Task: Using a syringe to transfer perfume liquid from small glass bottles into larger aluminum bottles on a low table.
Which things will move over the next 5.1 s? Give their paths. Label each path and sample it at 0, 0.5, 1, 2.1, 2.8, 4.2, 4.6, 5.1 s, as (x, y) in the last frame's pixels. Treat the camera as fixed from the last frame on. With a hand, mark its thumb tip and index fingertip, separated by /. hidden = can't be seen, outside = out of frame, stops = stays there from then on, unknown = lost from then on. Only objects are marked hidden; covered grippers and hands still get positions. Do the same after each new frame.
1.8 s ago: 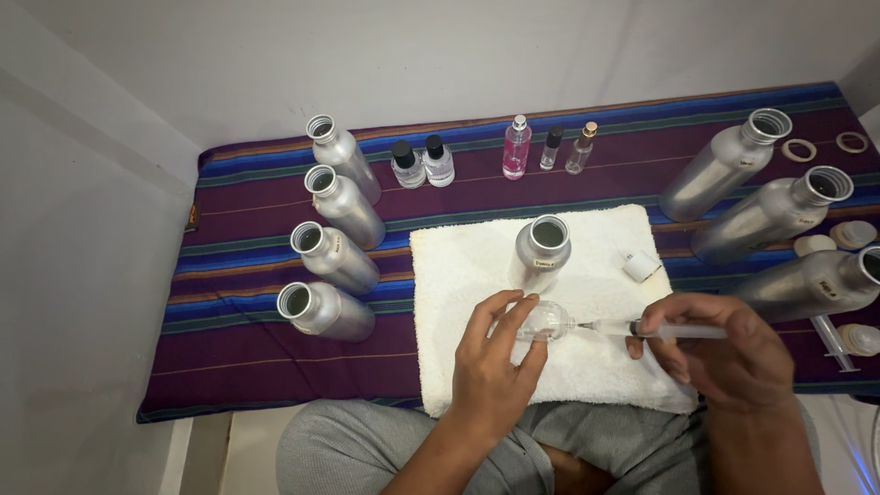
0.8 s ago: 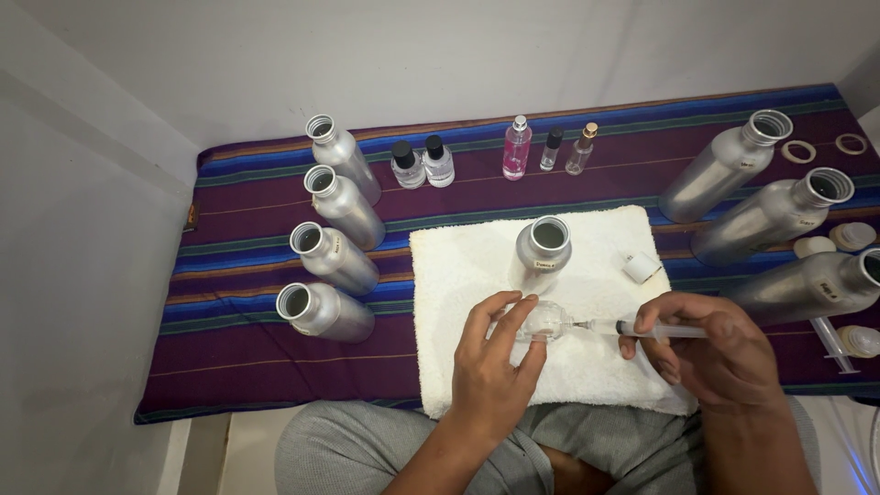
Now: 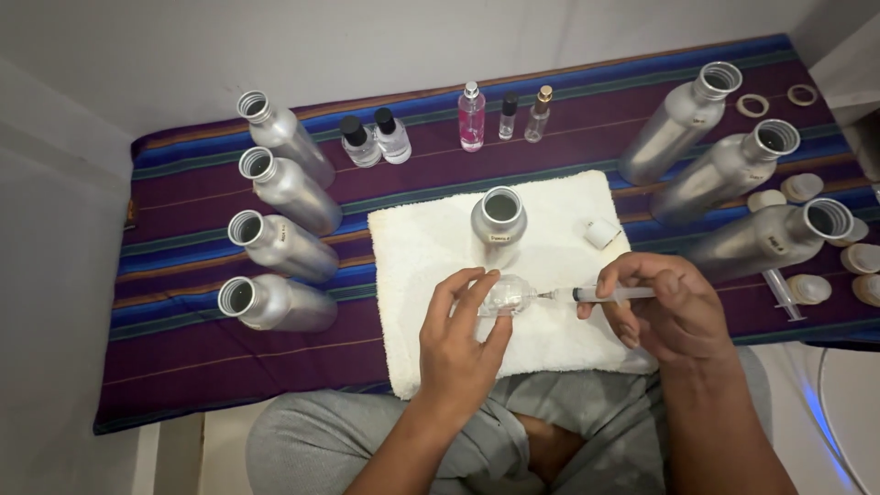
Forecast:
clear plastic syringe with needle: (594, 293) (592, 291) (589, 291) (584, 292) (576, 293) (562, 272) stops
labeled open aluminum bottle: (498, 226) (498, 226) (498, 226) (498, 226) (498, 226) (498, 226) (502, 219) (619, 89)
left hand: (508, 314)/(496, 276) (508, 314)/(497, 274) (507, 313)/(496, 274) (507, 312)/(496, 274) (509, 316)/(495, 275) (529, 320)/(500, 279) (526, 318)/(503, 277) (523, 314)/(501, 273)
right hand: (666, 277)/(603, 287) (657, 275)/(603, 284) (652, 277)/(604, 284) (635, 280)/(602, 287) (630, 280)/(601, 291) (580, 306)/(578, 243) (495, 229)/(494, 192) (634, 62)/(654, 25)

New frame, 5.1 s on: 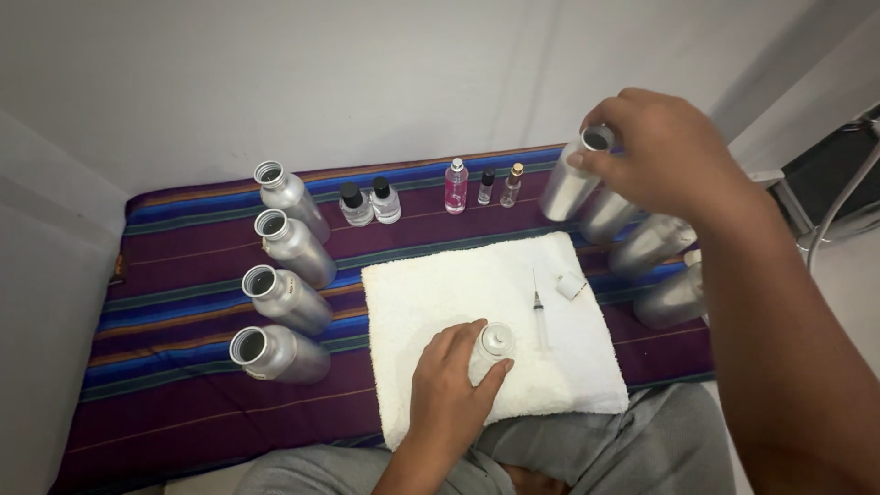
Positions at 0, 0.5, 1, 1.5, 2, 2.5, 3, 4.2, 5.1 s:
clear plastic syringe with needle: (540, 323) (540, 323) (540, 323) (540, 323) (540, 323) (575, 336) (633, 270) (498, 214) (494, 191)
labeled open aluminum bottle: (608, 213) (608, 213) (614, 201) (496, 274) (486, 275) stops
left hand: (505, 363)/(484, 326) (501, 365)/(480, 326) (507, 359)/(484, 325) (507, 370)/(483, 333) (520, 377)/(472, 323) (485, 357)/(472, 325) (453, 330)/(458, 308) (491, 207)/(515, 214) (485, 207)/(506, 217)
right hand: (584, 159)/(596, 133) (579, 155)/(599, 103) (634, 180)/(648, 160) (505, 265)/(513, 241) (544, 303)/(540, 282) (578, 369)/(567, 338) (663, 295)/(650, 253) (495, 192)/(485, 183) (484, 137)/(480, 139)

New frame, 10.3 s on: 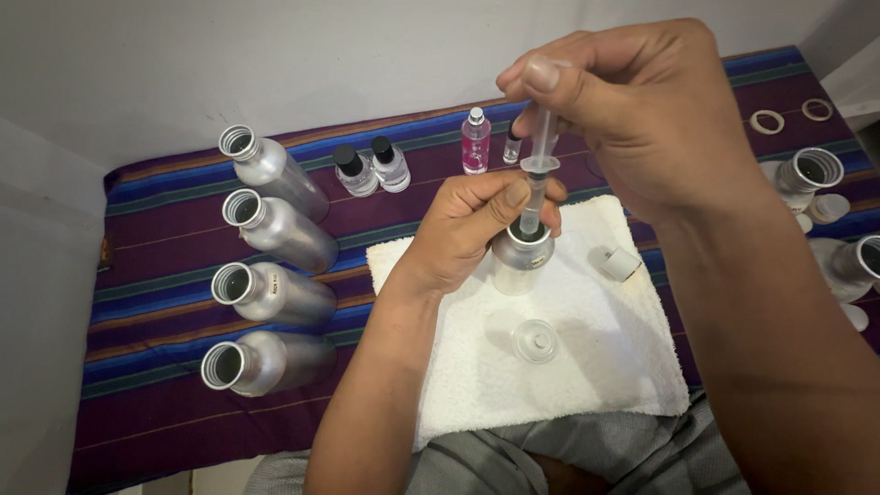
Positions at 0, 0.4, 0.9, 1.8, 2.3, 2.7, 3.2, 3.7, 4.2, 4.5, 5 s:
clear plastic syringe with needle: (539, 166) (539, 168) (538, 167) (744, 154) (651, 379) (591, 387) (570, 386) (627, 433) (702, 411) (666, 405) (665, 388)
small clear glass bottle: (535, 341) (535, 341) (535, 341) (535, 341) (535, 341) (535, 341) (535, 341) (535, 341) (535, 341) (515, 358) (484, 348)
left hand: (523, 189)/(553, 202) (523, 192)/(555, 200) (520, 192)/(546, 203) (488, 201)/(514, 152) (610, 474)/(552, 342) (604, 474)/(580, 372) (595, 479)/(587, 377) outside/(605, 406) (551, 382)/(504, 314) (541, 371)/(512, 325) (507, 358)/(481, 316)
right hand: (536, 76)/(525, 81) (536, 79)/(524, 87) (532, 98)/(516, 107) (773, 134)/(806, 115) (627, 410)/(652, 395) (814, 407)/(618, 331) (726, 492)/(600, 378) outside/(641, 412) outside/(719, 394) outside/(659, 375) (854, 453)/(659, 366)

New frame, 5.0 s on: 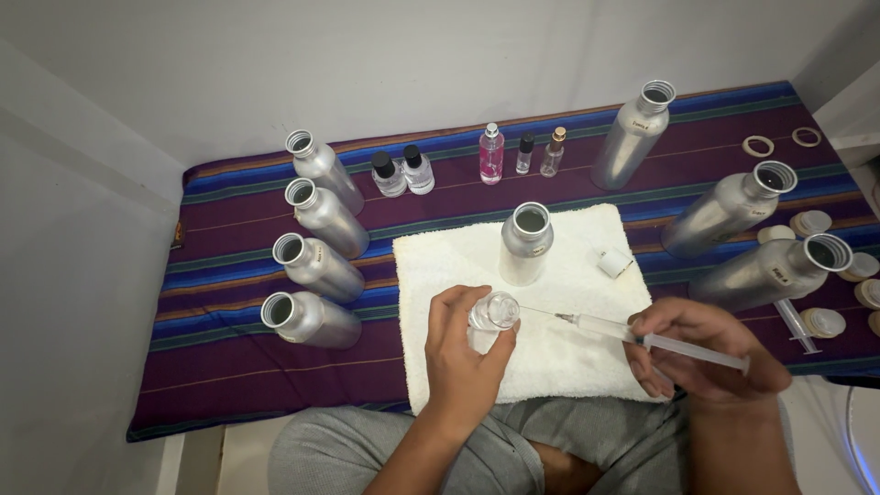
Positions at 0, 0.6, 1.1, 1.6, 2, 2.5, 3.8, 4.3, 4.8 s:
clear plastic syringe with needle: (642, 338) (616, 340) (605, 327) (603, 324) (601, 323) (602, 323) (596, 312) stops
small clear glass bottle: (492, 319) (494, 318) (495, 319) (495, 317) (499, 315) (502, 315) (509, 319) stops
left hand: (512, 328)/(490, 290) (511, 328)/(491, 292) (512, 329)/(493, 293) (512, 328)/(492, 292) (509, 330)/(500, 291) (511, 332)/(506, 294) (527, 334)/(507, 295) stops
right hand: (786, 374)/(640, 325) (720, 347)/(607, 329) (700, 330)/(600, 315) (697, 337)/(600, 314) (688, 327)/(598, 313) (683, 331)/(598, 314) (677, 324)/(600, 305) (681, 318)/(602, 304) (675, 316)/(601, 303)

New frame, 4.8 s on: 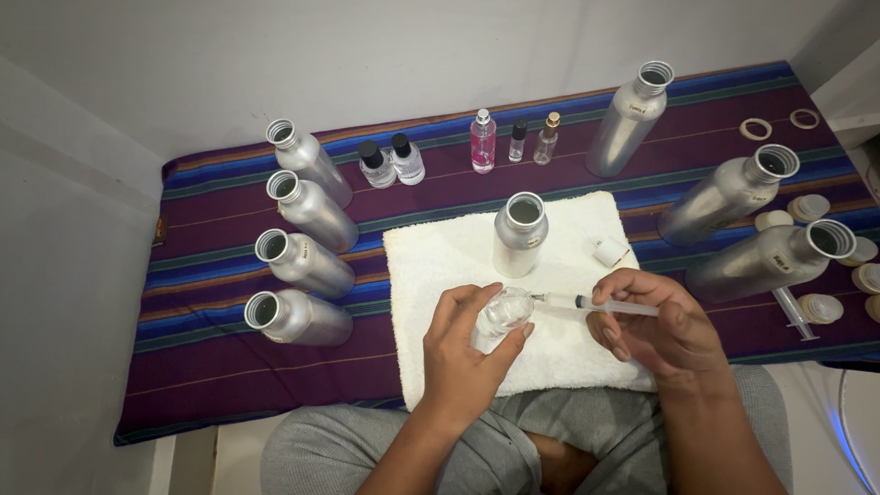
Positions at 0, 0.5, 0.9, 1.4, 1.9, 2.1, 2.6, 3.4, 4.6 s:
clear plastic syringe with needle: (591, 302) (589, 301) (587, 300) (598, 307) (596, 308) (596, 309) (599, 320) (592, 326) (589, 324)
small clear glass bottle: (503, 315) (505, 315) (504, 314) (501, 315) (499, 314) (500, 313) (501, 324) (499, 333) (504, 334)
left hand: (524, 329)/(501, 288) (525, 328)/(502, 288) (525, 327)/(502, 287) (521, 342)/(506, 292) (506, 337)/(507, 291) (504, 332)/(508, 290) (486, 323)/(514, 295) (478, 315)/(522, 310) (492, 325)/(525, 316)
right hand: (671, 308)/(596, 295) (667, 304)/(598, 295) (666, 302)/(598, 295) (680, 312)/(612, 294) (680, 317)/(614, 304) (681, 319)/(622, 310) (679, 336)/(631, 326) (666, 335)/(624, 330) (656, 334)/(625, 332)

